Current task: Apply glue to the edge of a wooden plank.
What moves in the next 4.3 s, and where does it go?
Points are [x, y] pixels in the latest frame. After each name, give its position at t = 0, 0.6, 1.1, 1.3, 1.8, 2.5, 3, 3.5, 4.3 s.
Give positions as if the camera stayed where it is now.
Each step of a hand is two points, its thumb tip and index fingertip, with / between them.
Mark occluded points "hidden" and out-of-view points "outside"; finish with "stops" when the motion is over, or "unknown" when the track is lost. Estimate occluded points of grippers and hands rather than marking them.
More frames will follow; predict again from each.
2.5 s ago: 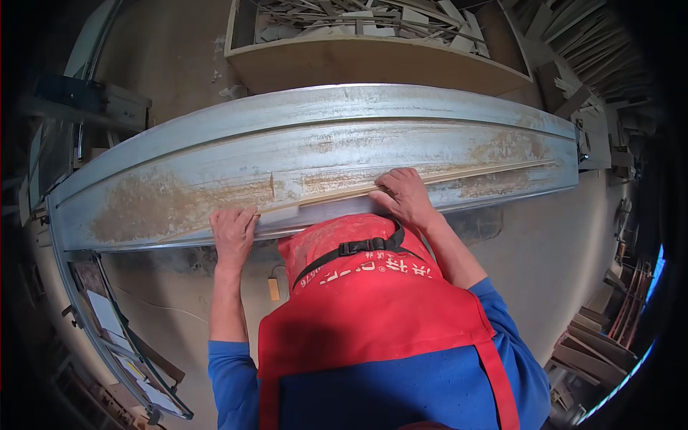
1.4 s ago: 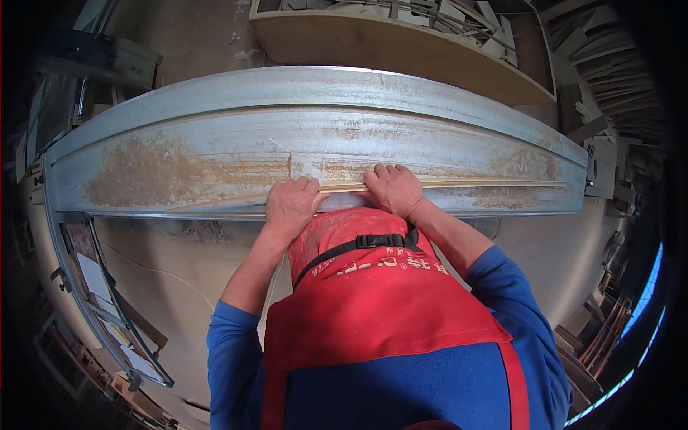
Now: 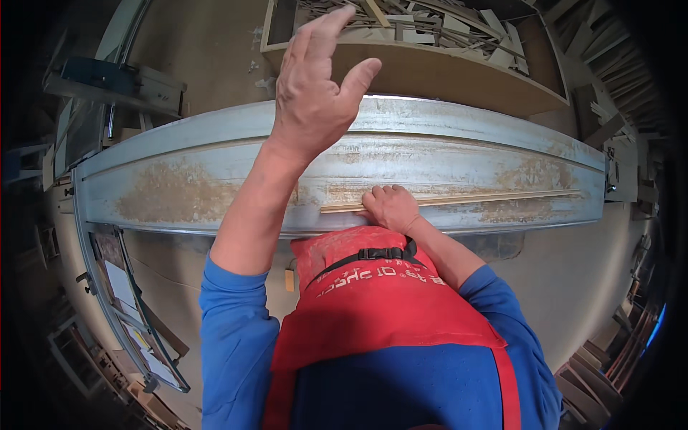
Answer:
long wooden plank: [451, 200] [450, 211] [418, 190] [407, 200] [335, 273] [288, 375] [240, 406] [237, 426] [188, 414]
left hand: [372, 73]/[360, 29] [353, 205]/[344, 202] [342, 191]/[321, 183] [326, 210]/[294, 216] [283, 299]/[294, 285] [282, 397]/[283, 386] [267, 428]/[269, 414] [239, 429]/[238, 424] outside
right hand: [362, 214]/[373, 202] [376, 213]/[379, 195] [472, 190]/[477, 182] [466, 192]/[470, 191] [395, 251]/[397, 242] [274, 336]/[280, 329] [238, 409]/[240, 396] [233, 429]/[233, 419] [178, 405]/[179, 397]

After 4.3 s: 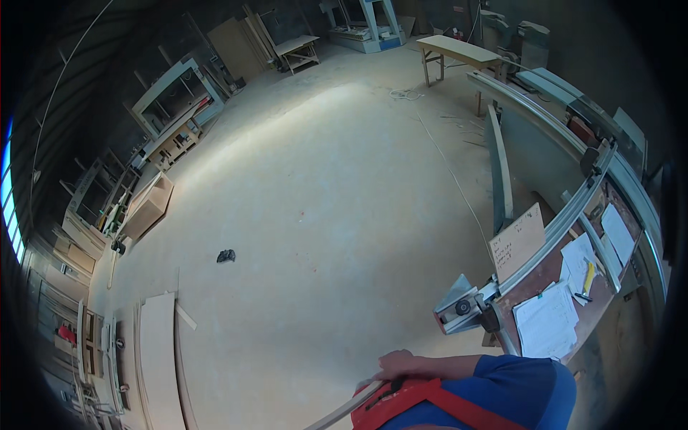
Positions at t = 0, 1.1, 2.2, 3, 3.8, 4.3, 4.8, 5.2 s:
long wooden plank: [349, 406] [282, 160] [298, 83] [301, 67] [306, 51] [312, 47] [316, 37] [317, 33]
left hand: outside [237, 165]/[246, 165] [285, 82]/[287, 87] [299, 64]/[300, 66] [306, 44]/[306, 46] [312, 40]/[312, 41] [312, 35]/[313, 36] [310, 34]/[311, 35]
right hand: [375, 381]/[391, 372] [342, 149]/[350, 154] [339, 84]/[341, 85] [342, 62]/[343, 62] [344, 49]/[344, 50] [345, 44]/[345, 44] [341, 39]/[341, 40] [334, 32]/[336, 34]

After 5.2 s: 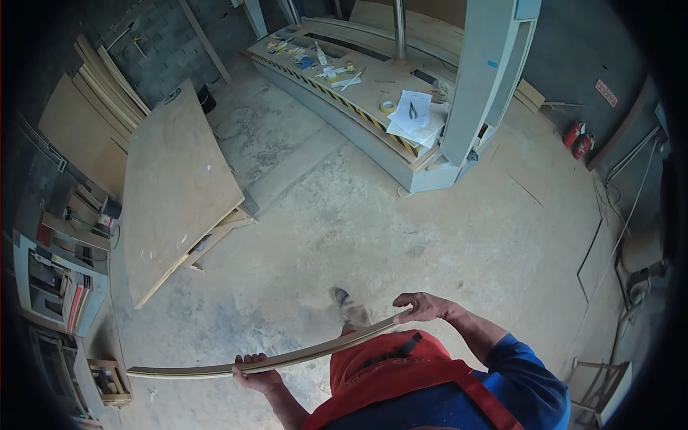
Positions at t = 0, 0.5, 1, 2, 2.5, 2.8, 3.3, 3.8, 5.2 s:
long wooden plank: [274, 362] [240, 215] [243, 127] [253, 109] [258, 100] [255, 121] [251, 165] [271, 176] [202, 180]
glass jar with gold lid: [349, 67] [349, 67] [349, 67] [349, 67] [364, 81] [326, 87] [250, 106] [187, 186] [178, 204]
left hand: [231, 366]/[239, 359] [214, 218]/[225, 217] [229, 130]/[238, 128] [229, 105]/[233, 109] [239, 98]/[243, 103] [246, 120]/[249, 127] [245, 161]/[248, 169] [268, 177]/[272, 185] [197, 157]/[197, 168]
right hand: [396, 317]/[398, 303] [339, 202]/[348, 202] [320, 121]/[325, 124] [351, 73]/[358, 67] [367, 83]/[368, 79] [360, 84]/[363, 80] [252, 106]/[247, 105] [188, 186]/[180, 192] [250, 122]/[263, 122]

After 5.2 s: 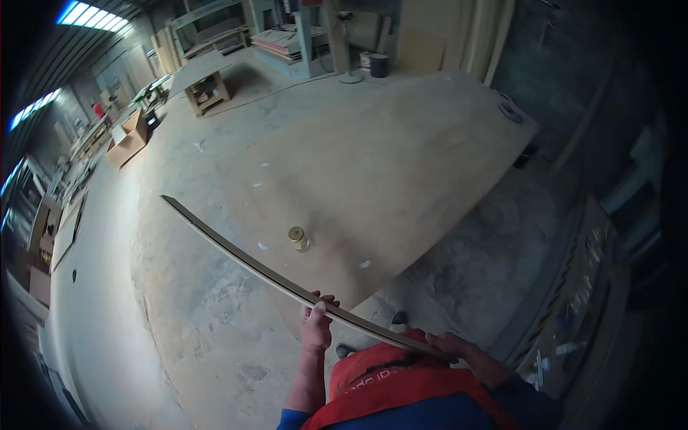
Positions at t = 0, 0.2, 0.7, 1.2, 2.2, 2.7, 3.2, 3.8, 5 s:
long wooden plank: [306, 299] [368, 288] [461, 289] [470, 303] [474, 303] [469, 297] [432, 286] [411, 267] [409, 257]
small white glue bottle: [531, 376] [531, 376] [531, 376] [531, 376] [531, 376] [531, 375] [529, 376] [533, 382] [523, 343]
left hand: [321, 304]/[319, 293] [364, 286]/[366, 280] [433, 291]/[440, 294] [471, 342]/[473, 342] [457, 322]/[456, 321] [457, 316]/[450, 318] [422, 310]/[412, 311] [401, 291]/[395, 293] [513, 351]/[522, 337]
right hand: [426, 337]/[430, 350] [448, 344]/[446, 358] [484, 349]/[471, 356] [471, 343]/[459, 354] [510, 391]/[508, 393] [524, 375]/[524, 380] [525, 378]/[524, 381] [530, 381]/[530, 384] [520, 349]/[525, 335]

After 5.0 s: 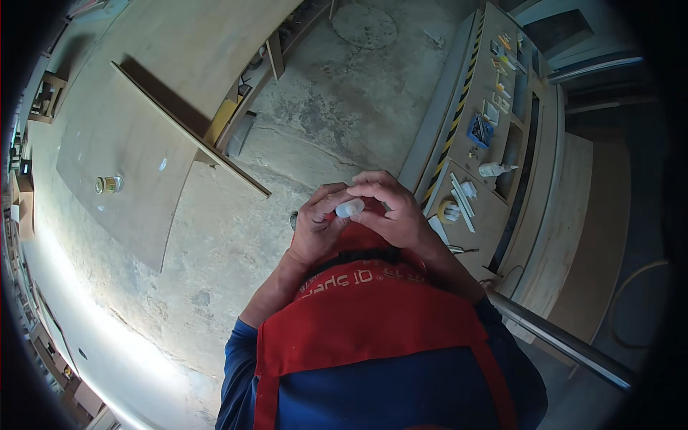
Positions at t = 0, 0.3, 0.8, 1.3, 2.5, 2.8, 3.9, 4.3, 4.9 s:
long wooden plank: [188, 131] [188, 131] [188, 131] [188, 131] [181, 136] [182, 146] [185, 144] [181, 143] [180, 139]
small white glue bottle: [349, 209] [331, 219] [320, 219] [321, 194] [267, 167] [252, 183] [231, 186] [224, 187] [218, 190]
left hand: [353, 215]/[356, 194] [337, 223]/[338, 202] [299, 243]/[288, 224] [234, 189]/[249, 185] [221, 177]/[237, 168] [219, 188]/[229, 177] [218, 182]/[233, 169] [214, 180]/[229, 165] [209, 179]/[227, 165]
right hand: [356, 214]/[353, 192] [338, 223]/[333, 206] [326, 223]/[321, 207] [327, 203]/[324, 187] [274, 174]/[266, 169] [260, 187]/[254, 181] [247, 185]/[240, 177] [242, 187]/[237, 182] [237, 192]/[232, 185]

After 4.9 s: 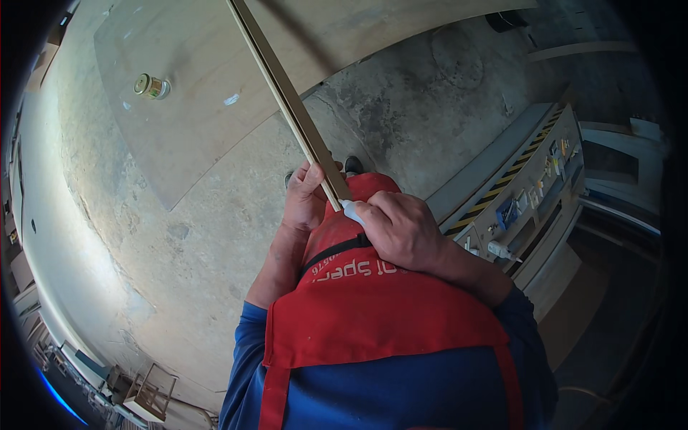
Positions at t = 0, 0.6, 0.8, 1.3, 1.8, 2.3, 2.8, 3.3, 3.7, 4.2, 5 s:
long wooden plank: [286, 95] [282, 92] [279, 92] [278, 98] [278, 98] [275, 98] [277, 97] [277, 88] [277, 89] [244, 104] [200, 85]
small white glue bottle: [354, 211] [339, 190] [334, 186] [330, 180] [311, 149] [309, 150] [336, 179] [355, 210] [356, 213] [356, 170] [317, 59]
left hand: [313, 167]/[329, 156] [312, 168]/[324, 158] [309, 171]/[322, 161] [306, 173]/[320, 163] [304, 172]/[321, 163] [303, 175]/[317, 163] [306, 170]/[315, 163] [304, 163]/[319, 155] [302, 165]/[319, 155] [256, 186]/[281, 171] [204, 184]/[230, 170]
right hand: [365, 219]/[364, 209] [354, 198]/[348, 187] [348, 195]/[345, 186] [343, 186]/[335, 174] [322, 155]/[314, 141] [319, 156]/[312, 143] [343, 184]/[338, 171] [359, 214]/[357, 202] [361, 217]/[357, 205] [358, 180]/[360, 157] [314, 62]/[316, 54]

